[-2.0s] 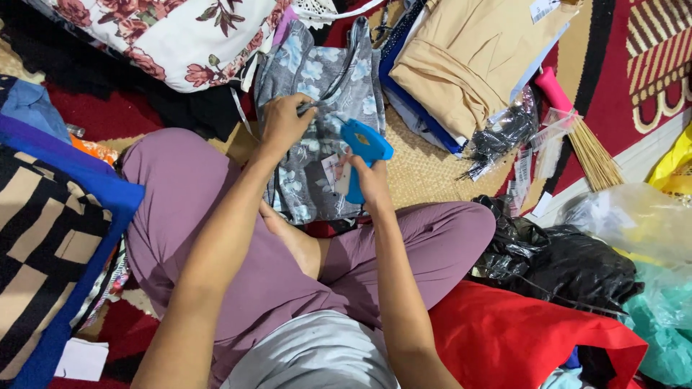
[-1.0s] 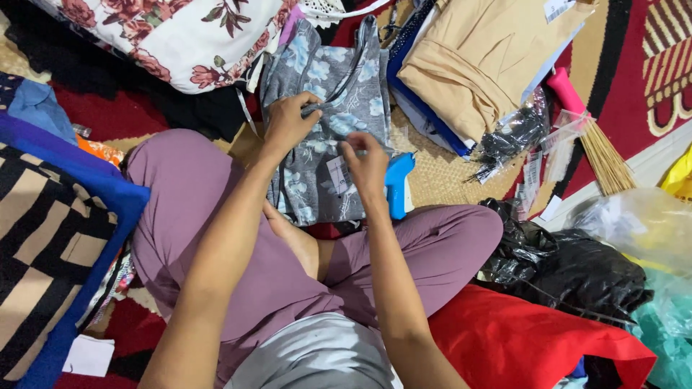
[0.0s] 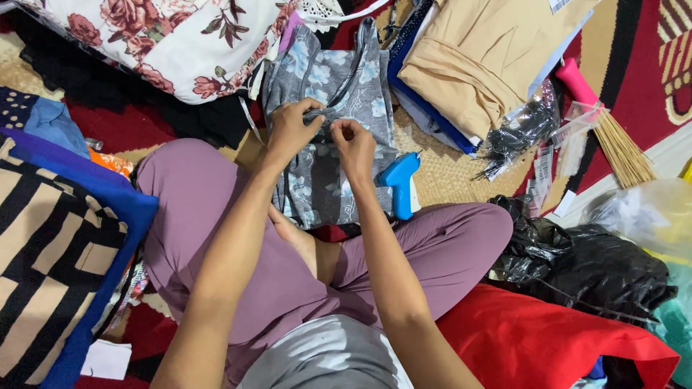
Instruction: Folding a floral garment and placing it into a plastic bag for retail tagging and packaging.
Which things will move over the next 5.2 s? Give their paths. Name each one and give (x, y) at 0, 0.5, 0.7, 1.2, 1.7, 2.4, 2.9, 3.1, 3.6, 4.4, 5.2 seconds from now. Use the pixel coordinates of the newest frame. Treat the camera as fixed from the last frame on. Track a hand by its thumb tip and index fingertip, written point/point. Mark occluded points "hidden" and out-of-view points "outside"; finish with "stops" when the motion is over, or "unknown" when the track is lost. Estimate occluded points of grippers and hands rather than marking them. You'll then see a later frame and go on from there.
left hand: (320, 117)/(323, 108) (320, 118)/(324, 112) (324, 119)/(329, 116) (341, 133)/(342, 129) (342, 142)/(342, 139) (336, 134)/(331, 131) (332, 132)/(329, 130) (330, 131)/(332, 126) (327, 132)/(332, 124) (329, 132)/(335, 123) (324, 135)/(330, 130)
right hand: (332, 126)/(331, 127) (332, 124)/(333, 126) (334, 121)/(333, 124) (347, 134)/(350, 139) (352, 142)/(355, 149) (346, 134)/(348, 140) (343, 134)/(345, 138) stops

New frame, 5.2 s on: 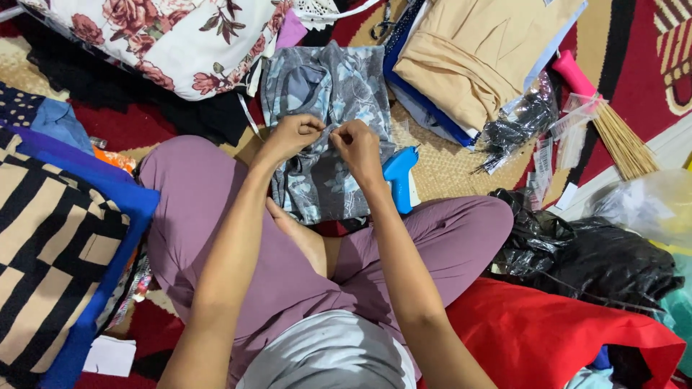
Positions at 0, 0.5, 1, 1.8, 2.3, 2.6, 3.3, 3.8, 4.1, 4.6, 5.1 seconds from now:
white barcode tag: hidden hidden hidden (349, 191) (346, 188) (345, 189) (344, 189) (338, 190) (334, 186) (332, 189) (331, 194)
left hand: (321, 131)/(327, 126) (320, 128)/(325, 125) (335, 129)/(332, 116) (329, 132)/(332, 126) (333, 134)/(336, 126) (333, 140)/(338, 133) (336, 142)/(340, 138) (336, 144)/(340, 139) (334, 138)/(337, 129) (334, 137)/(338, 129) (331, 142)/(336, 136)
right hand: (336, 130)/(339, 134) (334, 132)/(334, 133) (338, 128)/(340, 131) (337, 130)/(331, 124) (338, 136)/(340, 133) (340, 142)/(342, 138) (341, 147)/(344, 145) (347, 138)/(343, 136) (344, 128)/(344, 130) (340, 132)/(342, 131) (335, 142)/(343, 142)

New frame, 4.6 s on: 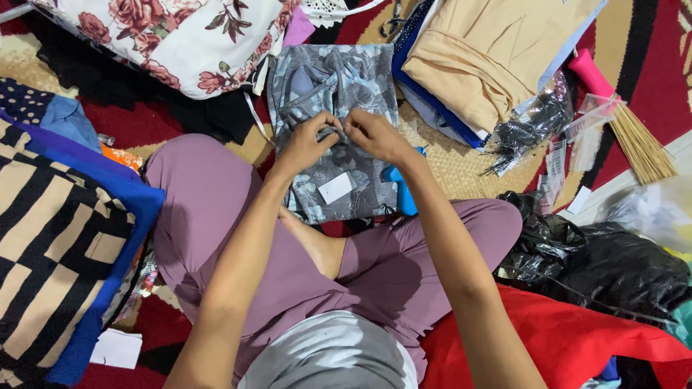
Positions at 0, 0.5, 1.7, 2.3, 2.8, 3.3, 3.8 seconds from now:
white barcode tag: (335, 188) (334, 193) hidden hidden (330, 172) stops
left hand: (338, 135)/(343, 127) (336, 140)/(341, 134) (328, 133)/(325, 124) (331, 116)/(333, 113) (309, 113)/(307, 76) (262, 37)/(255, 29) (289, 39)/(282, 13)
right hand: (345, 129)/(347, 128) (340, 139)/(348, 140) (343, 122)/(340, 121) (358, 105)/(355, 95) (367, 86)/(365, 78) (410, 67)/(412, 54) (387, 77)/(378, 43)

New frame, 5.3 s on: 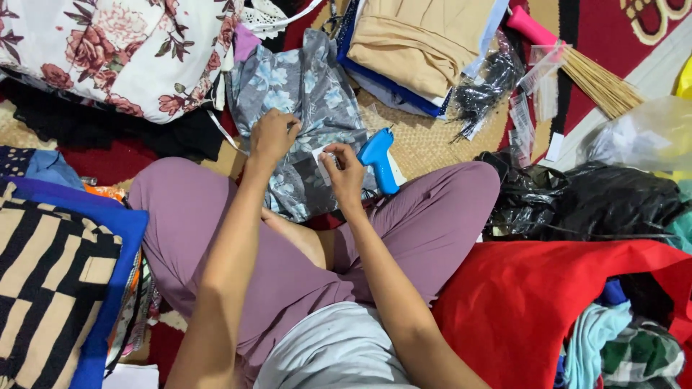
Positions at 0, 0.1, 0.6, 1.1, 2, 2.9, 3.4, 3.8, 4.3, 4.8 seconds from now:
left hand: (297, 122)/(296, 121) (296, 124)/(296, 123) (282, 104)/(264, 96) (277, 98)/(281, 97) (296, 108)/(301, 106) (312, 124)/(299, 111) (313, 122)/(298, 113) stops
right hand: (320, 152)/(326, 147) (326, 152)/(327, 147) (315, 156)/(317, 150) (326, 142)/(326, 142) (323, 123)/(322, 110) (325, 126)/(323, 120) (325, 122)/(320, 119) (322, 126)/(322, 121) stops

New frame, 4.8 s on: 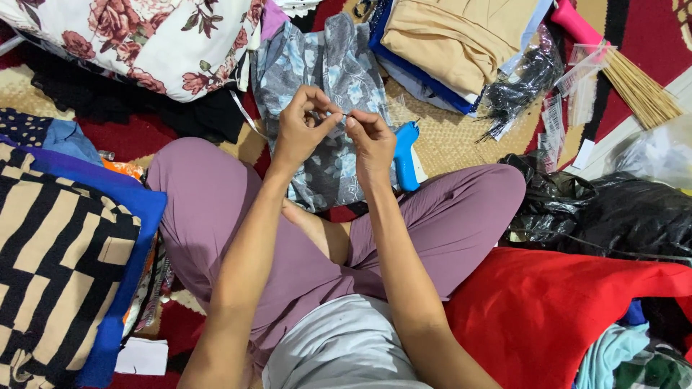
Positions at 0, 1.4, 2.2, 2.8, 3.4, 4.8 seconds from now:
left hand: (343, 116)/(326, 105) (342, 120)/(319, 115) (341, 124)/(318, 118) (343, 125)/(321, 116) (339, 111)/(326, 102) (288, 98)/(302, 91)
right hand: (348, 120)/(353, 112) (349, 121)/(348, 116) (349, 122)/(346, 119) (347, 122)/(346, 119) (350, 113)/(348, 110) (388, 153)/(398, 125)

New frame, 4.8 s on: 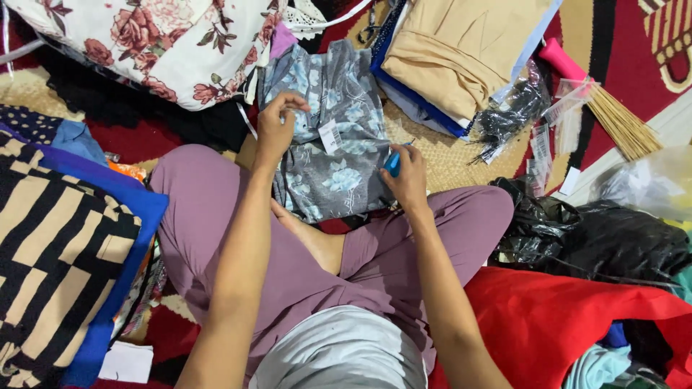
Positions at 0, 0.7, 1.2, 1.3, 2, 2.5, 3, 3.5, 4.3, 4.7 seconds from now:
grey top with blue flowers: (328, 134) (339, 138) (329, 132) (332, 132) (336, 146) (334, 162) (327, 187) (471, 178) (483, 6) outside
blue tagging gun: (394, 164) (428, 162) stops
left hand: (290, 112)/(304, 106) (289, 101)/(283, 68) (313, 173)/(292, 152) (346, 191)/(335, 190) (345, 243)/(325, 215) (347, 274)/(327, 229) (318, 311)/(309, 273) (354, 311)/(362, 277) (420, 83)/(430, 70) (432, 40)/(391, 10)
right hand: (383, 170)/(393, 143) (430, 169)/(434, 135) (354, 166)/(355, 151) (358, 174)/(357, 162) (375, 221)/(367, 213) (359, 162)/(388, 166) (347, 145)/(342, 122) (550, 148)/(559, 112) (523, 8)/outside outside

